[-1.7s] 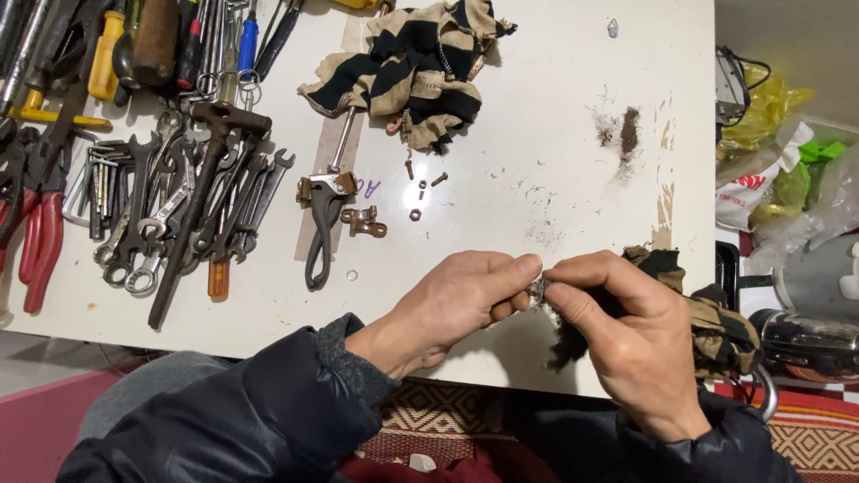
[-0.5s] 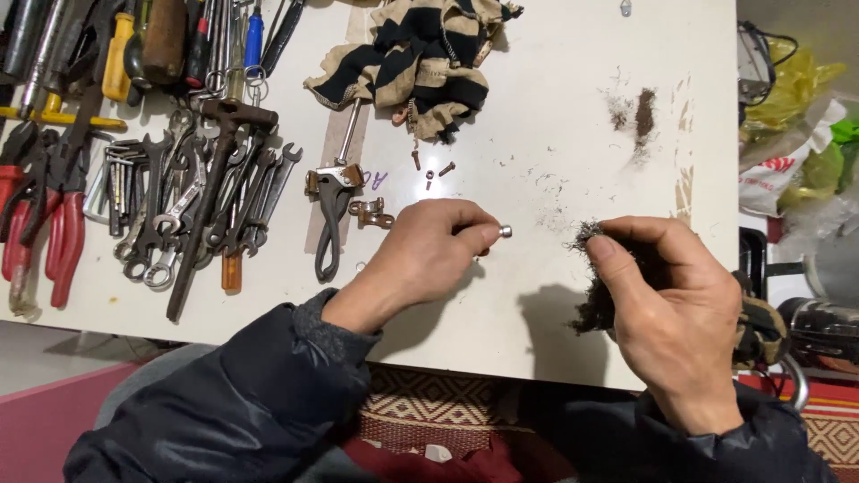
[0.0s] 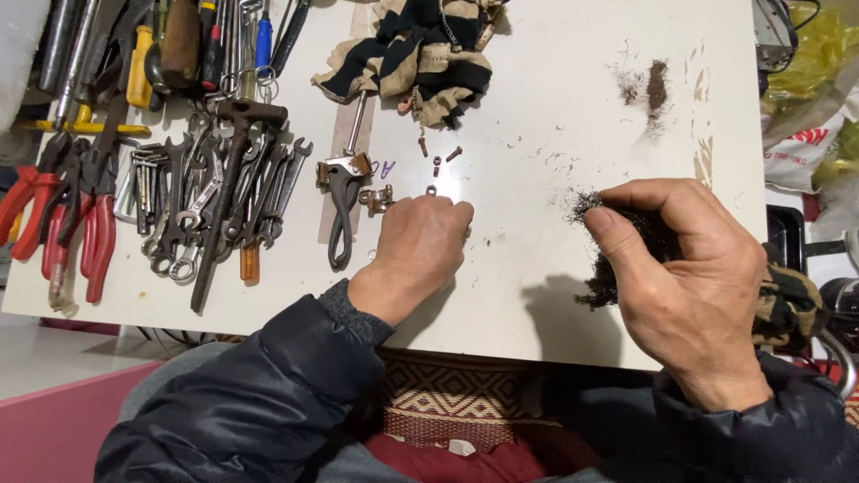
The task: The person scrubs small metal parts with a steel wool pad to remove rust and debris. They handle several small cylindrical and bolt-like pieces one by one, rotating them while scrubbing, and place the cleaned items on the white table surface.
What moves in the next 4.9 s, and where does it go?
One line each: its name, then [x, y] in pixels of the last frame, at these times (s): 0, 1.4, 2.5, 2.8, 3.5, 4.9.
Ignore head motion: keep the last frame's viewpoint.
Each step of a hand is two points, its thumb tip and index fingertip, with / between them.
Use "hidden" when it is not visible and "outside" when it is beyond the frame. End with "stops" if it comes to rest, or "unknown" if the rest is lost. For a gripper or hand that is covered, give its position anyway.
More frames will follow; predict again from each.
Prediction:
dark steel wool pad: [615, 250] [600, 256] [602, 246] [603, 247] [600, 254] [582, 260]
left hand: [432, 229]/[443, 244] [517, 228]/[526, 225] [518, 218]/[534, 232] [520, 218]/[534, 235] [532, 232]/[540, 243] [517, 213]/[549, 202]
right hand: [598, 211]/[605, 199] [581, 220]/[581, 209] [579, 228]/[584, 209] [578, 226]/[581, 211] [588, 227]/[575, 217] [589, 214]/[591, 200]

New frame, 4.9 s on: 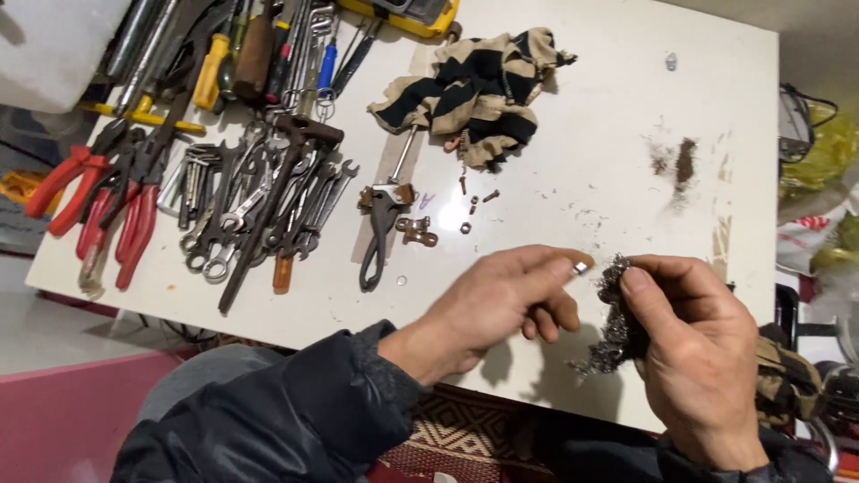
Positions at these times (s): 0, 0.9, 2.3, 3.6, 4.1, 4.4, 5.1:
dark steel wool pad: [616, 319] [591, 338] [595, 339] [606, 360] stops
small silver bolt with cylindrical head: [578, 267] [568, 260] [567, 271] [601, 298] [600, 299] [597, 303] [596, 293]
left hand: [566, 268]/[591, 260] [563, 266]/[568, 259] [578, 289]/[587, 282] [572, 302]/[596, 307] [572, 302]/[594, 307] [572, 304]/[588, 310] [572, 293]/[593, 299]
right hand: [628, 277]/[630, 264] [595, 292]/[594, 282] [588, 300]/[575, 280] [589, 309]/[581, 292] [594, 310]/[582, 290] [587, 314]/[576, 293] [595, 310]/[593, 283]

